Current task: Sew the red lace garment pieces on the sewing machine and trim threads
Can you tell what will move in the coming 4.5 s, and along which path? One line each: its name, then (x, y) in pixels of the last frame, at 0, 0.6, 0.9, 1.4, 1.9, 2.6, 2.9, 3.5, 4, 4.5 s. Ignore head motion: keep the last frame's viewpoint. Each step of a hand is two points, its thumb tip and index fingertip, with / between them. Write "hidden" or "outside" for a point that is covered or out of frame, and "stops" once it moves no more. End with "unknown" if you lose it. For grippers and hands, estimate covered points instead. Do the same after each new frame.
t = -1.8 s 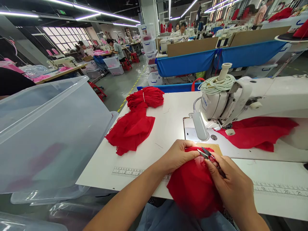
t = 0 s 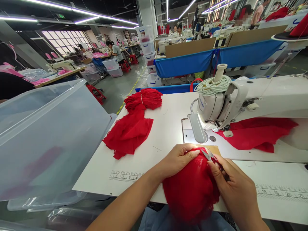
thread snips: (215, 162) (214, 161) (214, 161) (224, 160) (221, 158) (212, 159) (214, 156) (223, 161) (222, 160) hidden
left hand: (202, 151)/(210, 157) (204, 152)/(212, 159) (206, 157)/(207, 170) (195, 152)/(198, 155) (208, 157)/(203, 160) (205, 153)/(202, 155) (205, 152)/(200, 157) (208, 156)/(202, 161) (205, 159)/(198, 165) (208, 164)/(198, 168)
right hand: (211, 162)/(208, 156) (211, 162)/(208, 156) (211, 160)/(206, 155) (212, 157)/(211, 154) (214, 155)/(210, 154) (211, 161)/(211, 156) (216, 157)/(208, 153) (209, 158)/(208, 157) (218, 154)/(216, 163) unknown

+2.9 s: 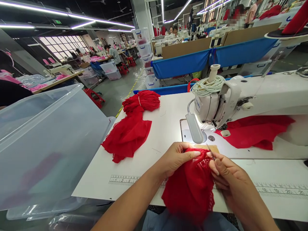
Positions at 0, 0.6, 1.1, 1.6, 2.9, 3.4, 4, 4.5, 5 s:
red lace garment piece: (189, 186) (190, 188) (188, 189) (190, 187) (190, 184) (187, 185) (191, 192) (190, 186) (188, 174)
thread snips: (213, 156) (221, 161) (221, 160) hidden (211, 160) (207, 169) (219, 166) (205, 159) (227, 165)
left hand: (203, 153)/(198, 158) (206, 156)/(201, 162) (204, 160)/(197, 166) (207, 164)/(197, 169) (202, 158)/(202, 162) (203, 158)/(202, 162) (210, 179)/(208, 153) (174, 175)/(173, 174) (160, 163)/(164, 168)
right hand: (214, 158)/(206, 154) (207, 158)/(206, 157) (216, 154)/(214, 163) unknown

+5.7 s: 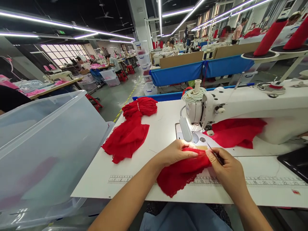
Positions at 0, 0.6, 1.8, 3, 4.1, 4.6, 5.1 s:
thread snips: (216, 155) (211, 152) (209, 154) (205, 155) (203, 153) (200, 152) (213, 154)
left hand: (201, 155)/(196, 158) (196, 149)/(193, 155) (198, 148)/(189, 154) (198, 147)/(191, 155) (197, 148)/(192, 155) (195, 149)/(194, 156) (198, 148)/(196, 152)
right hand: (207, 151)/(206, 155) (205, 148)/(204, 149) (208, 149)/(201, 150) (200, 156)/(200, 150) (200, 155)/(198, 150) (201, 156)/(198, 147) (207, 152)/(205, 147)

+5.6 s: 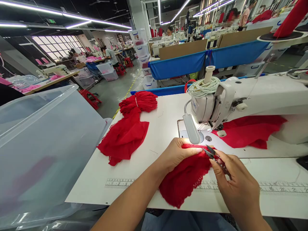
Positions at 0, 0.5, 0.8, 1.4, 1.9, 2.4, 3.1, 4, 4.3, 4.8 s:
red lace garment piece: (184, 175) (184, 175) (184, 175) (183, 175) (184, 174) (187, 178) (203, 174) (191, 178) (189, 177) (189, 180)
thread snips: (217, 159) (215, 159) (221, 157) (216, 159) (229, 158) (224, 154) (227, 155) (229, 167) (222, 170) (233, 164)
left hand: (208, 151)/(204, 154) (207, 151)/(205, 154) (206, 151)/(203, 155) (207, 151)/(205, 155) (207, 155)/(196, 160) (208, 153)/(193, 159) (202, 151)/(200, 157) (203, 147)/(188, 154) (202, 146)/(189, 155) (200, 154)/(196, 161)
right hand: (214, 160)/(212, 149) (210, 159)/(208, 154) (217, 158)/(214, 153) (211, 159)/(208, 152) (226, 152)/(219, 154) (208, 149)/(209, 155) (216, 154)/(217, 158) (217, 159)/(215, 165) (206, 162)/(205, 160) (215, 157)/(211, 161)

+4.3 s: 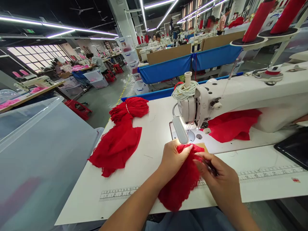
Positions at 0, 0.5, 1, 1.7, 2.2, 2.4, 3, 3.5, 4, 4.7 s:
red lace garment piece: (182, 177) (182, 180) (184, 175) (184, 179) (184, 179) (184, 181) (181, 186) (179, 180) (176, 181) (175, 183)
thread snips: (210, 166) (218, 159) (220, 156) (222, 152) (224, 150) (216, 154) (211, 158) (214, 163) (193, 151) (190, 148)
left hand: (192, 145)/(180, 156) (191, 153)/(188, 160) (192, 146)/(188, 155) (195, 151)/(188, 158) (200, 159)/(194, 157) (202, 157)/(203, 157) (191, 145)/(179, 155) (179, 135)/(175, 138) (175, 134)/(173, 135) (171, 131)/(171, 134)
right hand: (196, 160)/(195, 158) (202, 155)/(199, 159) unknown

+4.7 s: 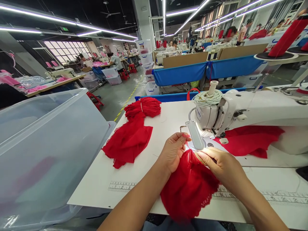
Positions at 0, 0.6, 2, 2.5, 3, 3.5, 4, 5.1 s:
red lace garment piece: (189, 185) (187, 187) (196, 182) (200, 182) (202, 198) (209, 206) (210, 202) (203, 197)
thread snips: (202, 155) (199, 153) (256, 178) (273, 187) stops
left hand: (190, 134)/(186, 137) (189, 135)/(185, 137) (173, 170)/(174, 165) (200, 153)/(189, 159) (200, 160)/(192, 165) (205, 163)/(192, 170) (214, 167)/(202, 166) (199, 161)/(196, 160)
right hand: (198, 152)/(201, 163) (197, 154)/(209, 170) (264, 181)/(258, 169) (231, 170)/(227, 159) (226, 172)/(220, 175) (231, 169)/(225, 176) (231, 170)/(221, 170) (211, 165)/(213, 167)

